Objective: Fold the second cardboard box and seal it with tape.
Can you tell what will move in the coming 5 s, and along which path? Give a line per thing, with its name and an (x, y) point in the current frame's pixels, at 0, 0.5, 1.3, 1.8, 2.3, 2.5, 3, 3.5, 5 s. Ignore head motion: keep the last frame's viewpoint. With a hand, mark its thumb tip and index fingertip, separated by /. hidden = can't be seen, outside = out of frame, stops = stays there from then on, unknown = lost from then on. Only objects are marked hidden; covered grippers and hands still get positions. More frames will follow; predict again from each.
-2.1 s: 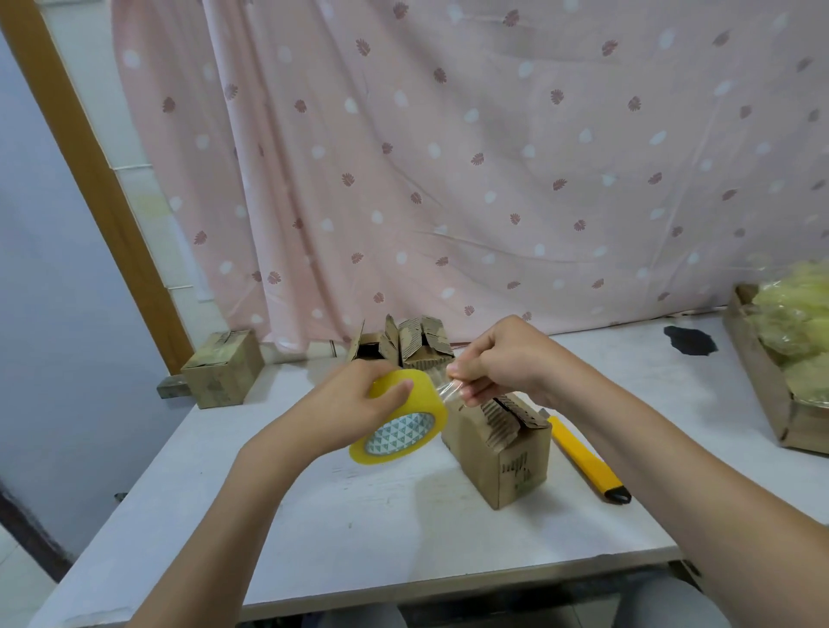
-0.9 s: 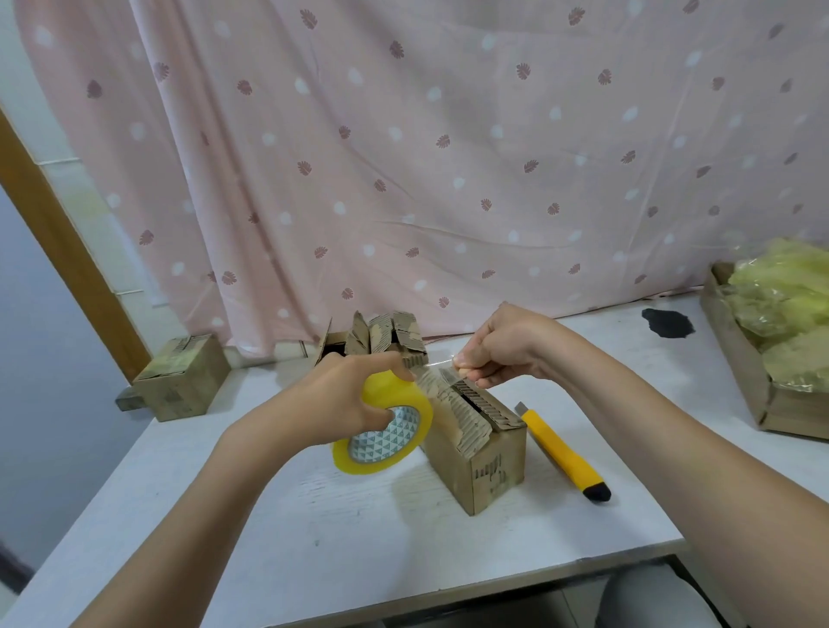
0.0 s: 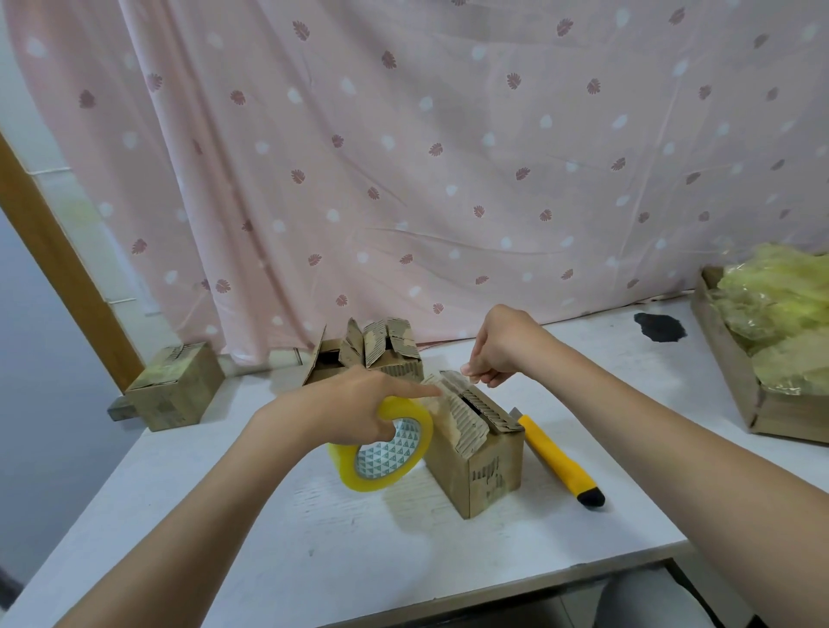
yellow roll of packing tape: (382, 444) (373, 445) (365, 421) (379, 418) (380, 434) (380, 440) (382, 452) (384, 456) (383, 445)
left hand: (391, 421)/(450, 383) (385, 423)/(446, 382) (377, 401)/(430, 352) (386, 400)/(436, 348) (393, 416)/(436, 390) (388, 417)/(434, 394) (395, 429)/(445, 403) (395, 436)/(445, 406) (365, 435)/(407, 399)
right hand: (457, 370)/(470, 376) (458, 370)/(472, 372) (461, 349)/(465, 348) (477, 354)/(485, 357) (480, 372)/(491, 378) (478, 376)/(490, 381) (478, 385)/(492, 394) (486, 385)/(487, 384) (425, 445)/(435, 394)

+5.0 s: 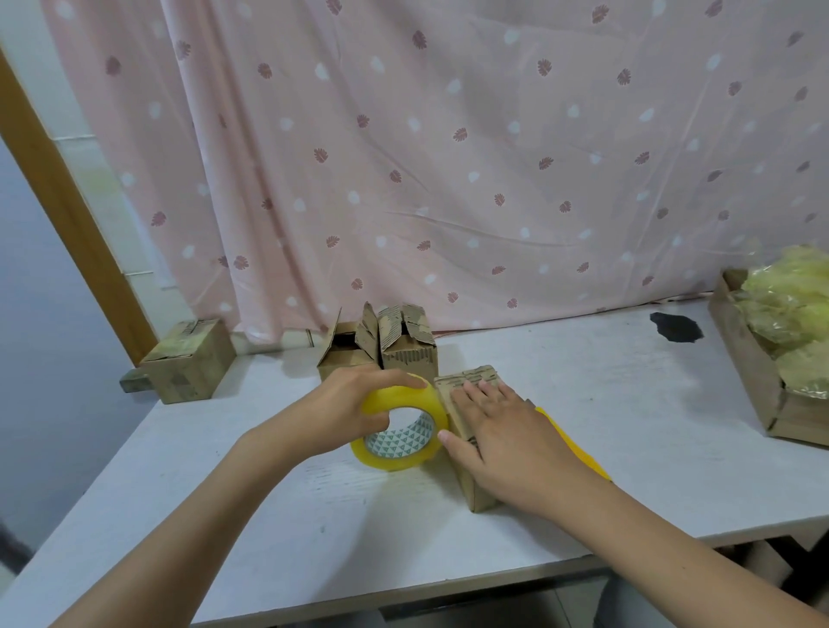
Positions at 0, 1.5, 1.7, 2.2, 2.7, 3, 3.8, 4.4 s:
yellow roll of packing tape: (399, 427) (366, 440) stops
yellow utility knife: (574, 449) (553, 437) (566, 440) (462, 392) (452, 397) (450, 402) (452, 423) (564, 398)
left hand: (381, 417)/(425, 383) (417, 394)/(417, 408) (416, 396)/(412, 409) (416, 394)/(407, 399) stops
right hand: (444, 429)/(452, 380) (541, 424)/(556, 425) (551, 419)/(560, 425) (451, 371)/(440, 384) (452, 383)/(453, 407) (446, 391)/(446, 406) (442, 409)/(447, 421) (544, 376)/(544, 358)

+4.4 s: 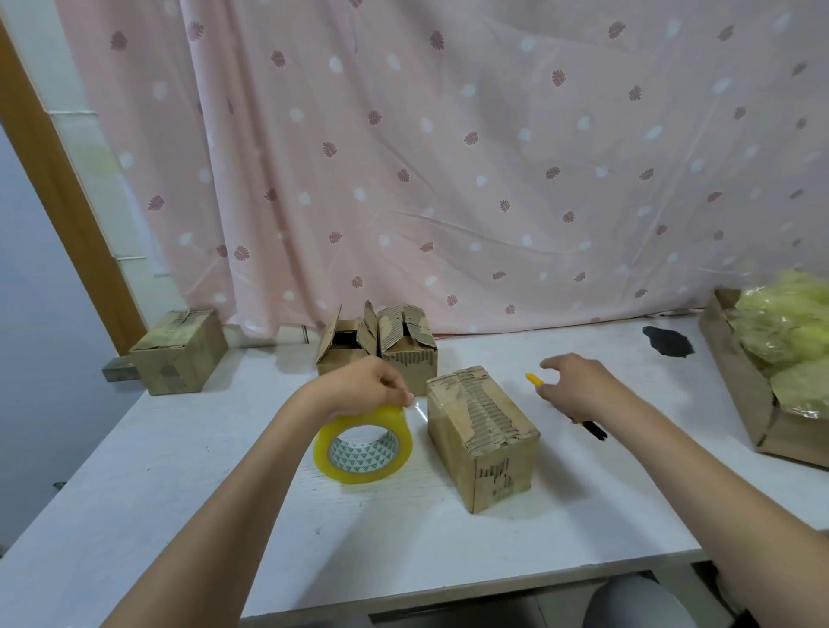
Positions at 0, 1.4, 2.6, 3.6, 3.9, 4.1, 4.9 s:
yellow roll of packing tape: (363, 442) (360, 443) (369, 445) (399, 401) (390, 419) (391, 426) (399, 430)
yellow utility knife: (567, 407) (582, 443) stops
left hand: (416, 396)/(411, 404) (409, 394)/(402, 403) (370, 454)/(385, 381) (390, 398)/(421, 354) (392, 406)/(441, 361) (386, 417)/(436, 391) (400, 420)/(452, 400)
right hand: (545, 384)/(544, 366) (436, 396)/(451, 369) (401, 399)/(408, 410) (473, 357)/(469, 365) (499, 364)/(495, 372) (492, 372)/(492, 377) (498, 383)/(511, 376)

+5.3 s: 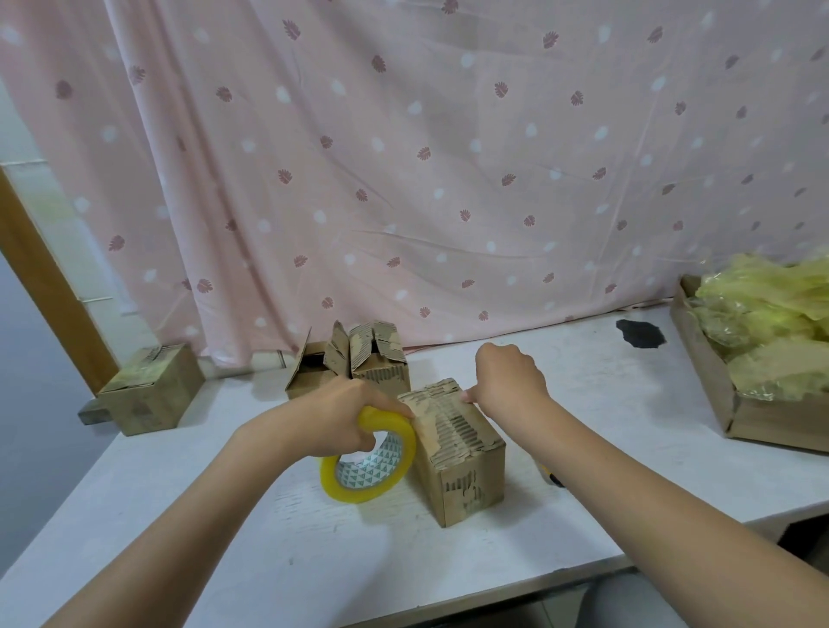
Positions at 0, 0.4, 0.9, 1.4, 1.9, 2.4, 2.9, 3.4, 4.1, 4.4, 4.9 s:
left hand: (373, 433)/(417, 409) (372, 438)/(416, 408) (370, 440)/(416, 415) (370, 439)/(415, 410) (379, 436)/(416, 406) (362, 458)/(394, 411) (358, 459)/(398, 416) (377, 447)/(415, 409) (366, 463)/(392, 411) (362, 452)/(397, 405) (365, 455)/(399, 406)
right hand: (471, 392)/(489, 384) (479, 390)/(483, 401) (414, 436)/(427, 399) (416, 442)/(426, 394) (418, 440)/(426, 393) (417, 425)/(415, 390) (418, 421)/(414, 392) (422, 405)/(443, 389) (414, 414)/(457, 393) (417, 413)/(461, 394) (411, 418)/(451, 394)

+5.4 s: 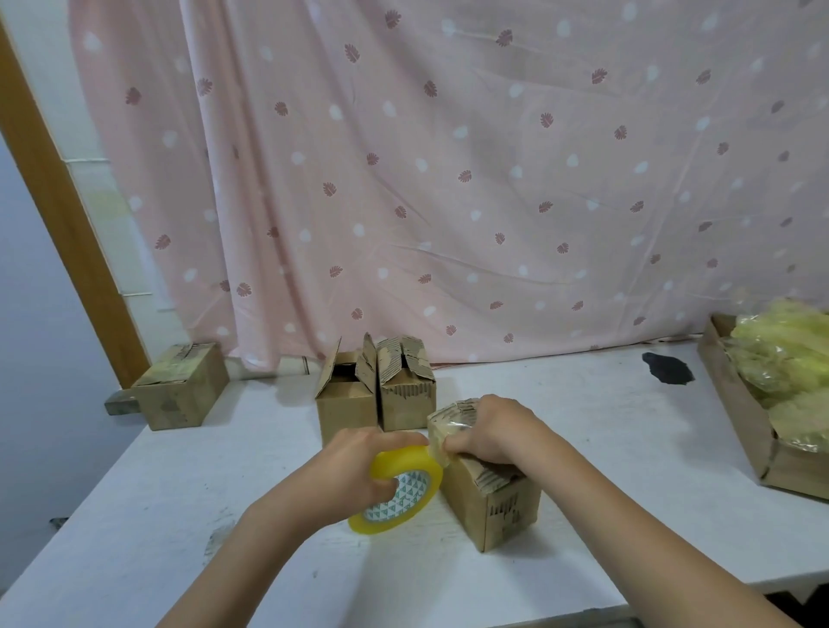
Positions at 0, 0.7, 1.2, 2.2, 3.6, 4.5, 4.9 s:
yellow roll of packing tape: (396, 488) (396, 489) (397, 487) (374, 498) (409, 491) (412, 492) (405, 501)
small cardboard box with torn top: (486, 479) (480, 479) (482, 483) (483, 485) (500, 497) stops
left hand: (393, 476)/(430, 431) (394, 471)/(428, 430) (395, 469)/(434, 430) (361, 486)/(429, 430) (401, 465)/(474, 439) (398, 483)/(447, 440) (394, 488)/(446, 450)
right hand: (444, 441)/(477, 428) (444, 453)/(454, 415) (436, 438)/(469, 418) (454, 428)/(495, 421) (510, 440)/(530, 455) (456, 475)/(467, 426) (463, 479)/(468, 427)

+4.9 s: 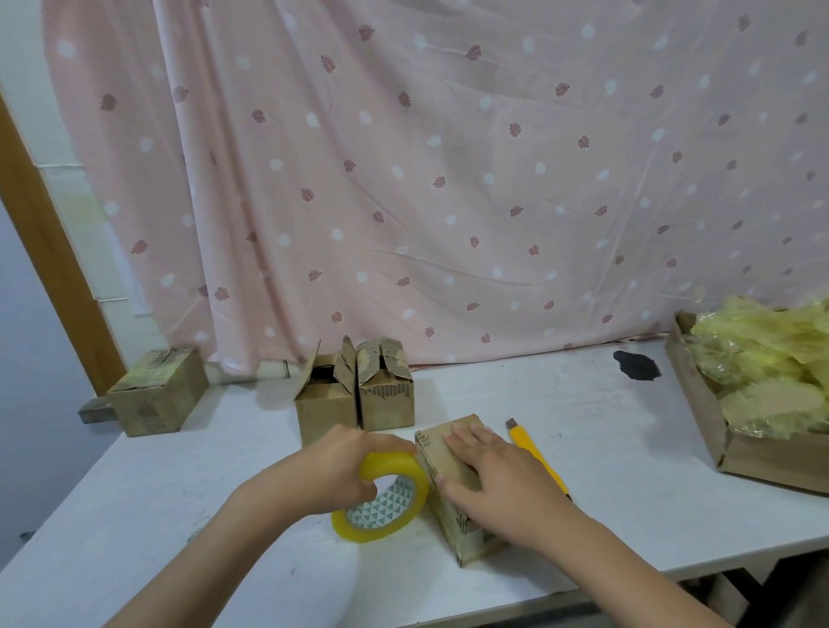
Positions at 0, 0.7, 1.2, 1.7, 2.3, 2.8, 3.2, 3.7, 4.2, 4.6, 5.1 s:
yellow roll of packing tape: (381, 496) (372, 499) (377, 491) (378, 491) (334, 505) (341, 500) (345, 494) (376, 492) (381, 489) (388, 489) (371, 502)
left hand: (370, 484)/(421, 445) (372, 477)/(430, 439) (371, 490)/(398, 435) (375, 484)/(403, 437) (340, 489)/(404, 447) (346, 483)/(411, 438) (349, 476)/(416, 434) (382, 474)/(444, 433) (388, 472)/(436, 422) (385, 472)/(421, 425) (371, 477)/(425, 433)
right hand: (436, 472)/(443, 423) (426, 446)/(461, 442) (421, 450)/(454, 433) (413, 451)/(454, 433) (431, 436)/(470, 425) (434, 433)/(458, 456) (441, 432)/(455, 459) (465, 426)/(477, 448) (433, 470)/(434, 416) (443, 473)/(435, 420) (444, 460)/(436, 422)

